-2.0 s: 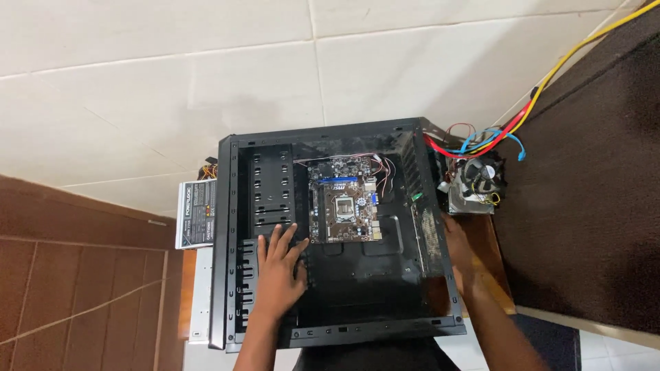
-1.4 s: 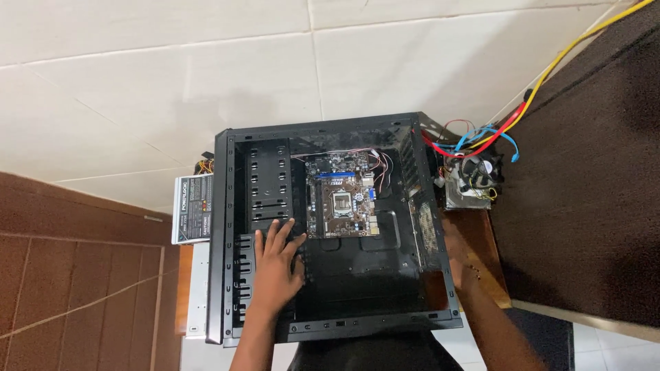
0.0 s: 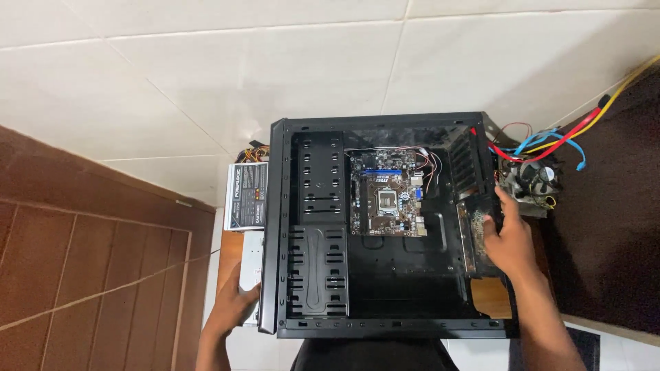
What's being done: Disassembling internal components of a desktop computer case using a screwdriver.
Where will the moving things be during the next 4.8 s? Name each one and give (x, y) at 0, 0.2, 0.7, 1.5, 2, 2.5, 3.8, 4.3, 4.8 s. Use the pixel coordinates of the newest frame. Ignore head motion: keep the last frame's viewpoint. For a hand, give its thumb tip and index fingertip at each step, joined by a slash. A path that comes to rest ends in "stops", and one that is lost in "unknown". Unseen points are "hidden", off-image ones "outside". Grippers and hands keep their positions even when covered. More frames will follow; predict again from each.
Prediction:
silver DVD optical drive: (251, 276) (244, 273) (214, 307) (342, 298) (424, 258) (447, 243) (165, 334) (202, 299) (215, 288)
left hand: (260, 282)/(257, 259) (253, 284)/(250, 268) (198, 316)/(201, 302) (292, 343)/(278, 278) (400, 336)/(400, 248) (439, 337)/(427, 251) (62, 367)/(93, 344) (145, 304)/(161, 294) (168, 289)/(182, 282)
right hand: (485, 218)/(498, 186) (486, 217)/(497, 186) (485, 216)/(497, 186) (405, 285)/(392, 221) (439, 237)/(397, 225) (456, 238)/(417, 228) (460, 237)/(471, 213) (493, 239)/(507, 221) (481, 243)/(485, 227)

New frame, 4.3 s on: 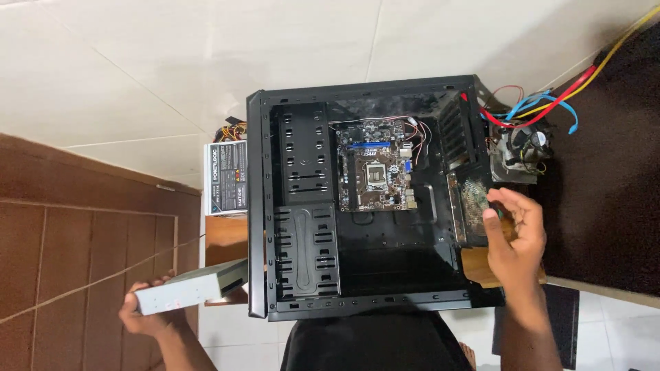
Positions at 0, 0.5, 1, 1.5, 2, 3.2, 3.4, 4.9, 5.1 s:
silver DVD optical drive: (192, 289) (204, 276) (208, 270) (208, 273) (211, 270) (210, 267) (197, 271) (362, 258) (347, 234)
left hand: (131, 299)/(147, 287) (154, 282)/(169, 273) (163, 273)/(178, 265) (163, 276)/(178, 270) (171, 270)/(184, 263) (168, 268)/(186, 259) (136, 282)/(159, 268) (350, 277)/(336, 226) (330, 257)/(310, 232)
right hand: (488, 212)/(503, 193) (476, 216)/(480, 199) (462, 223)/(464, 208) (461, 222)/(463, 207) (347, 220)/(338, 217) (241, 252)/(244, 244) (241, 252)/(247, 245) (401, 295)/(410, 227) (524, 323)/(551, 286)

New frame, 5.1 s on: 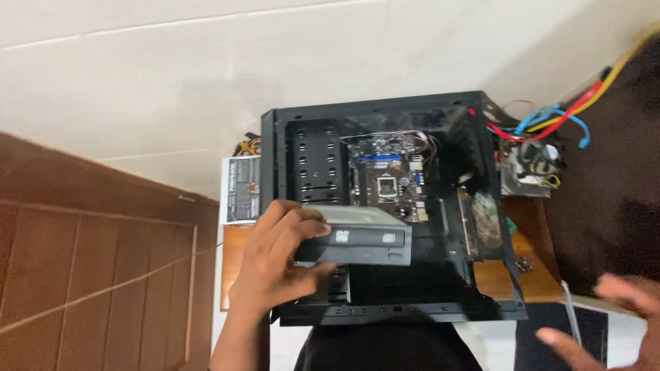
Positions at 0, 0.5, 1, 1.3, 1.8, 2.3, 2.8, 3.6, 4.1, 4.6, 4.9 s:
silver DVD optical drive: (356, 237) (328, 225) (368, 247) (351, 254) (324, 237) (320, 244) (239, 238) (186, 295) (201, 279) (166, 289) (180, 271)
green-handled screwdriver: (572, 319) (502, 246) hidden hidden hidden hidden hidden (313, 245) (312, 247) (292, 241) (288, 245)
left hand: (340, 259)/(321, 235) (306, 270)/(274, 255) (313, 315)/(281, 296) (315, 311)/(258, 288) (307, 282)/(254, 234) (312, 285)/(258, 244) (199, 243)/(161, 227) (113, 315)/(145, 281) (145, 295)/(167, 283) (76, 294)/(122, 273) (91, 275)/(140, 254)
right hand: (538, 336)/(565, 298) (504, 254)/(488, 267) (415, 260)/(415, 193) (417, 231)/(403, 200) (409, 218)/(389, 175) (403, 210)/(387, 177) (300, 259)/(303, 204) (282, 307)/(268, 284) (284, 308)/(266, 283) (228, 320)/(234, 241) (215, 289)/(244, 261)

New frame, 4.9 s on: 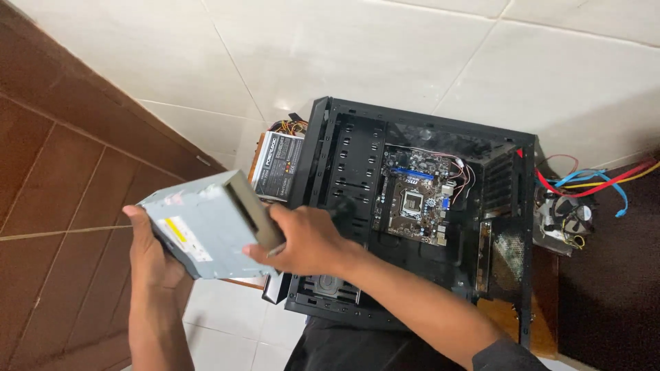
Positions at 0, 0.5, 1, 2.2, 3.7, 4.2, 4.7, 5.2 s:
silver DVD optical drive: (209, 227) (187, 172) (140, 231) (240, 238) (254, 251) (253, 255) (252, 249) (249, 243)
green-handled screwdriver: (332, 230) (342, 234) (345, 209) (348, 235) (334, 238) stops
left hand: (126, 206)/(168, 200) (122, 264)/(108, 233) (28, 252)/(44, 231) (199, 224)/(204, 223) (225, 238)/(231, 238) (224, 240)/(229, 238) (216, 244)/(244, 237) (210, 243)/(240, 232)
right hand: (245, 253)/(272, 235) (252, 181)/(257, 191) (261, 265)/(269, 249) (279, 286)/(282, 251) (293, 314)/(278, 280) stops

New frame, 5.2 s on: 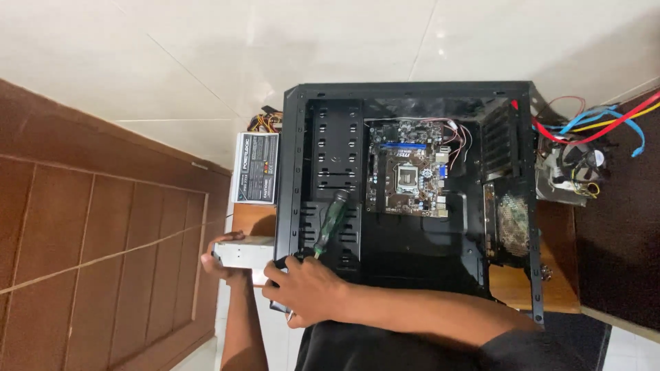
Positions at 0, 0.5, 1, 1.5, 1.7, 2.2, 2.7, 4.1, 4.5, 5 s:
green-handled screwdriver: (322, 242) (323, 247) (327, 245) (464, 231) (459, 216) (468, 240) (462, 213) stops
left hand: (205, 260)/(233, 243) (203, 251)/(234, 234) (206, 261)/(234, 246) (204, 260)/(234, 247) (205, 260)/(234, 248) (204, 263)/(234, 250) (203, 264)/(233, 247) (226, 261)/(222, 260) (231, 253)/(217, 262) (246, 242)/(221, 244)
right hand: (290, 322)/(274, 288) (279, 312)/(272, 283) (276, 323)/(275, 277) (438, 154)/(436, 160) (462, 150)/(456, 159) (458, 178)/(476, 167) (406, 213)/(402, 206) (357, 266)/(358, 266) (358, 273)/(360, 272) (266, 255)/(265, 233)

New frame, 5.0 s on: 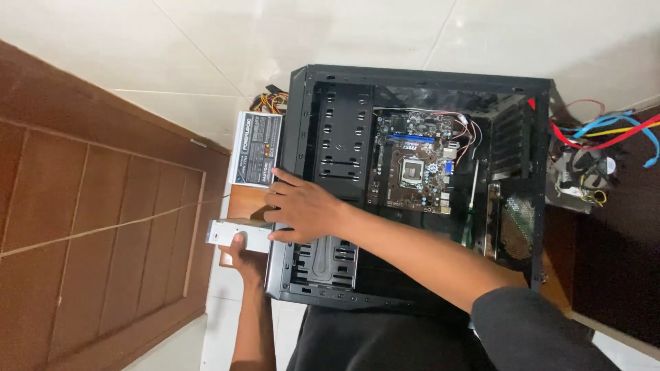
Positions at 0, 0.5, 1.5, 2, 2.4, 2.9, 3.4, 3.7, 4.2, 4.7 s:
silver DVD optical drive: (240, 236) (210, 246) (239, 234) (253, 235) (256, 243) (255, 237) (254, 245) (254, 244) (316, 259) (324, 261)
left hand: (245, 224)/(218, 224) (192, 241)/(192, 232) (240, 225)/(222, 217) (246, 236)/(237, 226) (254, 248)/(251, 223) (261, 233)/(267, 223) (259, 232)/(265, 235) (259, 232)/(266, 236) (265, 236)/(272, 241) (299, 259)/(284, 237)

